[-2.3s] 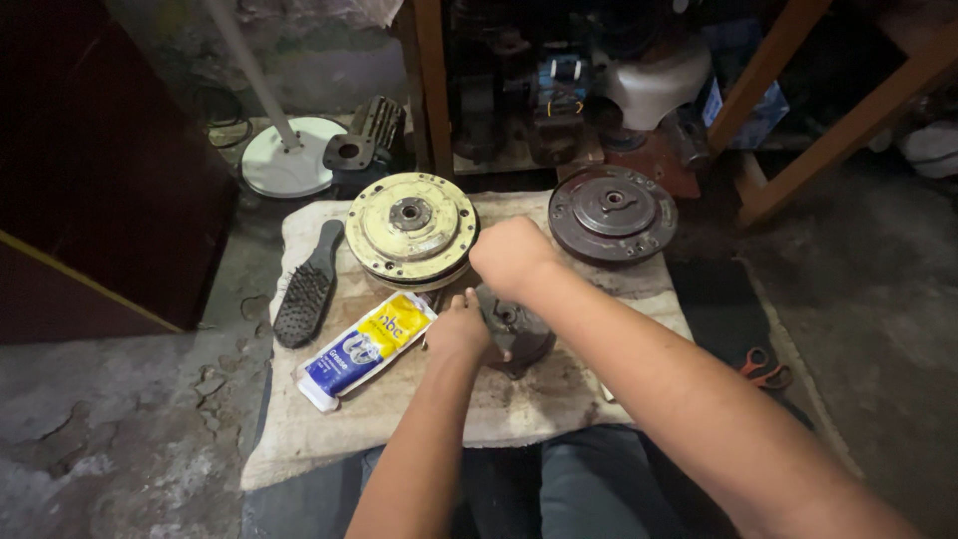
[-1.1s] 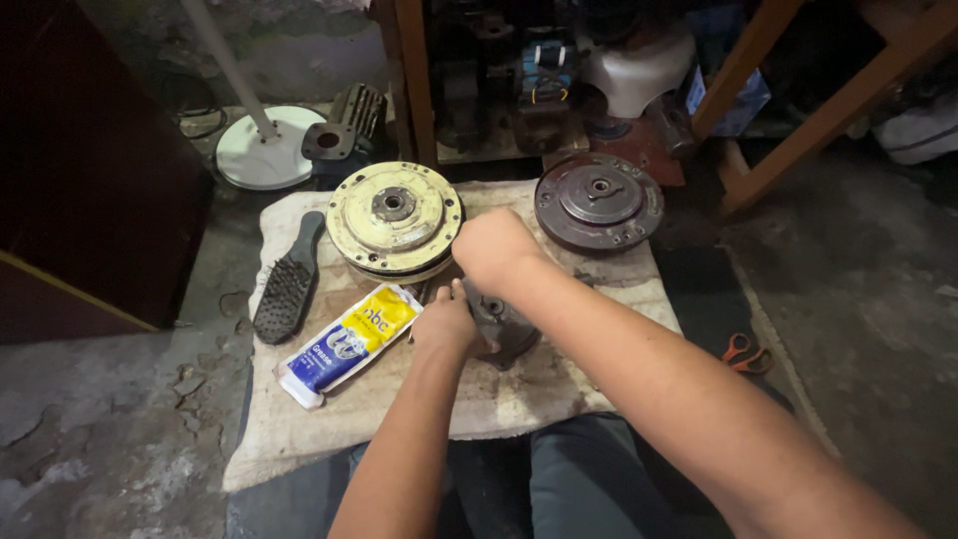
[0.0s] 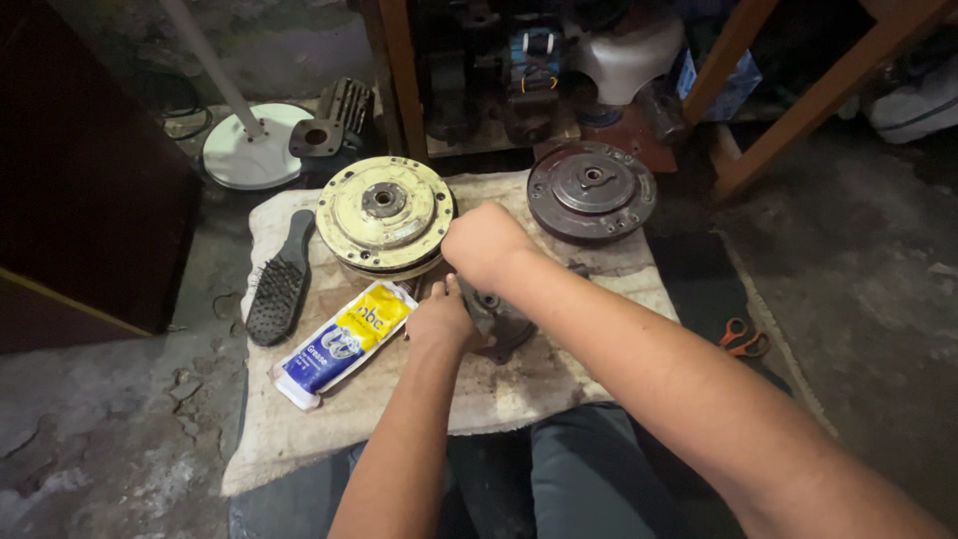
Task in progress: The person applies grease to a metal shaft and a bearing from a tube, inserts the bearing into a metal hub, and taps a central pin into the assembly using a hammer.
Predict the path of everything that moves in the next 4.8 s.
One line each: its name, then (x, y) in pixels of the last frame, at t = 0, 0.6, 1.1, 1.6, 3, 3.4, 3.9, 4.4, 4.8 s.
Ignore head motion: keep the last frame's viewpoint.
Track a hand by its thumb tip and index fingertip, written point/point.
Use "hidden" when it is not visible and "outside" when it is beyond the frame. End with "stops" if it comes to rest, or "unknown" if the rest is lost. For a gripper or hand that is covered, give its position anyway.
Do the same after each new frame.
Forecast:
right hand: (475, 259)/(475, 258) (496, 264)/(492, 259) (497, 277)/(508, 264) (499, 280)/(515, 265) (498, 283)/(513, 263) (495, 273)/(488, 264) (477, 258)/(476, 259) (480, 263)/(481, 261) (470, 271)/(474, 265)

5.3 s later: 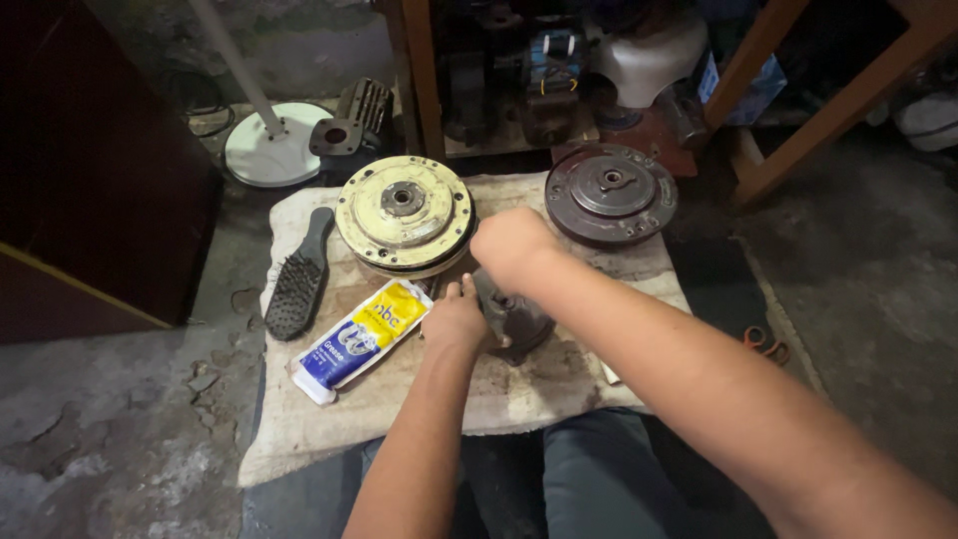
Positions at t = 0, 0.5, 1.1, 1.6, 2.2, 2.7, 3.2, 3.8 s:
right hand: (512, 273)/(505, 263) (498, 260)/(496, 255) (498, 264)/(497, 262) (502, 270)/(507, 270) (490, 262)/(490, 260) (510, 270)/(502, 260) (520, 269)/(515, 271) (525, 286)/(527, 263)

